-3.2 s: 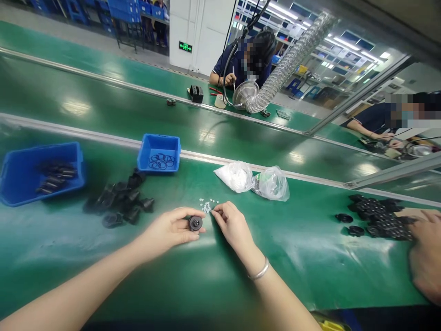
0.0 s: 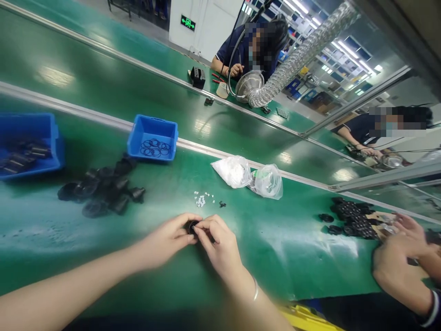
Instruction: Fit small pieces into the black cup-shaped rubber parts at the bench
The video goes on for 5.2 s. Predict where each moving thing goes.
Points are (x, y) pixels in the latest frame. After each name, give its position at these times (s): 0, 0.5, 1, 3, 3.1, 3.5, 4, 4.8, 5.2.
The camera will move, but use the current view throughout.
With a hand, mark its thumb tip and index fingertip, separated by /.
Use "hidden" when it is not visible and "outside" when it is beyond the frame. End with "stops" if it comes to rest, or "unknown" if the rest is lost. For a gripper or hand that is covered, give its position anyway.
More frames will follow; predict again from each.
black cup-shaped rubber part: hidden hidden hidden hidden hidden (187, 218) (174, 224) (185, 220) (187, 228)
right hand: (200, 230)/(195, 231) (199, 232)/(194, 231) (196, 240)/(188, 224) (275, 216)/(274, 213) (250, 215)/(247, 215) (216, 204)/(214, 205) (216, 202)/(214, 204) (217, 205)/(218, 208) (220, 213)/(220, 217)

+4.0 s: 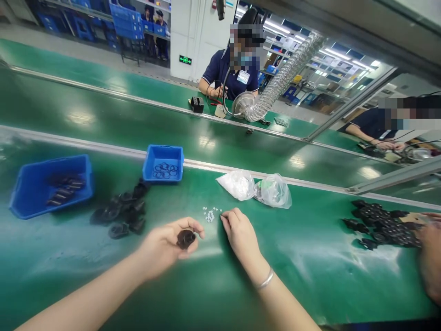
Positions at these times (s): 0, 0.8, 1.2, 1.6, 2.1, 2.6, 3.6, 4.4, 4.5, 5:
black cup-shaped rubber part: (185, 239) (195, 235) (197, 244) (197, 240) (201, 247) stops
small white plastic piece: hidden hidden hidden (226, 230) (205, 246) hidden hidden hidden hidden hidden
left hand: (177, 243)/(200, 233) (202, 237)/(209, 232) (206, 245)/(207, 242) (205, 240)/(207, 234) (206, 257)/(211, 243) (202, 257)/(212, 241) (209, 254)/(214, 242) (209, 255)/(213, 241) (209, 254)/(213, 241) (205, 255)/(210, 241)
right hand: (223, 217)/(222, 219) (225, 220)/(227, 222) (228, 227)/(230, 231) (231, 231)/(228, 234) (213, 250)/(208, 248) (208, 255)/(203, 252) (229, 237)/(224, 237) (219, 239)/(216, 240) (211, 244)/(207, 245) (210, 256)/(200, 244)

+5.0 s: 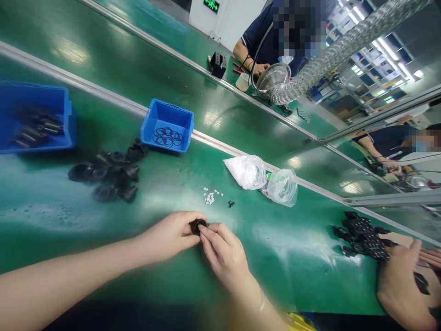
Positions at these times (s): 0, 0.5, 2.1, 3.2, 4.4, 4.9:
left hand: (200, 239)/(208, 225) (204, 238)/(211, 222) (205, 238)/(206, 233) (209, 226)/(209, 225) (190, 228)/(205, 211) (205, 237)/(209, 219)
right hand: (206, 240)/(198, 227) (214, 239)/(208, 221) (231, 216)/(227, 214) (220, 203)/(218, 207) (198, 230)/(191, 219) (235, 214)/(233, 214)

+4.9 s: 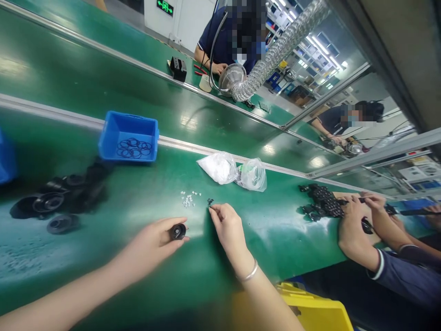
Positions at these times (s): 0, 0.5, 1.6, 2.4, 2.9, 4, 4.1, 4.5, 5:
right hand: (214, 209)/(212, 210) (211, 208)/(210, 210) (184, 245)/(174, 229) (183, 246)/(171, 227) (191, 240)/(185, 220) (240, 212)/(236, 209) (223, 211)/(219, 212) (198, 206)/(195, 208) (198, 205)/(196, 208)

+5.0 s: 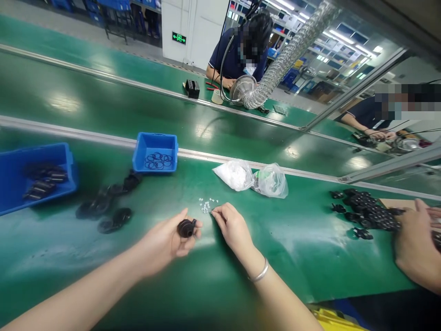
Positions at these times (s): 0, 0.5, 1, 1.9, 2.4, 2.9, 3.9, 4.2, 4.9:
black cup-shaped rubber part: (186, 228) (187, 238) (184, 233) (193, 234) (194, 232) (195, 235) (193, 235) (192, 232) (198, 236)
left hand: (190, 209)/(202, 225) (203, 228)/(199, 235) (191, 244)/(194, 229) (193, 245)/(204, 231) (197, 243)/(205, 234) (204, 243)/(205, 236) (199, 245)/(203, 235) (197, 243)/(201, 230) (200, 232)/(205, 233)
right hand: (215, 211)/(213, 215) (214, 214)/(212, 218) (212, 216)/(211, 218) (198, 242)/(194, 237) (200, 242)/(193, 239) (234, 208)/(230, 208) (201, 239)/(195, 238) (203, 244)/(193, 233) (213, 236)/(205, 222)

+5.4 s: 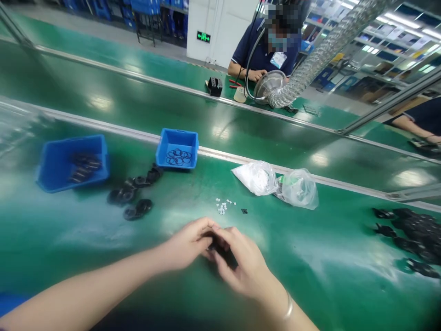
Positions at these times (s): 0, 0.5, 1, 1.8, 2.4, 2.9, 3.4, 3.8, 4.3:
black cup-shaped rubber part: (218, 244) (271, 230) hidden hidden hidden hidden hidden hidden hidden
black cup-shaped rubber part: hidden hidden hidden (214, 227) (214, 236) stops
left hand: (216, 239)/(221, 236) (186, 226)/(189, 211) (185, 227)/(186, 211) (214, 223)/(227, 227) (222, 247)/(223, 234) (217, 245)/(225, 232) (216, 247)/(226, 231) (223, 248)/(227, 233) (221, 248)/(226, 233)
right hand: (220, 252)/(214, 229) (267, 235)/(271, 225) (249, 214)/(244, 210) (240, 205)/(238, 208) (240, 206)/(238, 209) (224, 242)/(218, 240) (220, 246)/(210, 237) (253, 220)/(249, 218) (245, 225)/(242, 227)

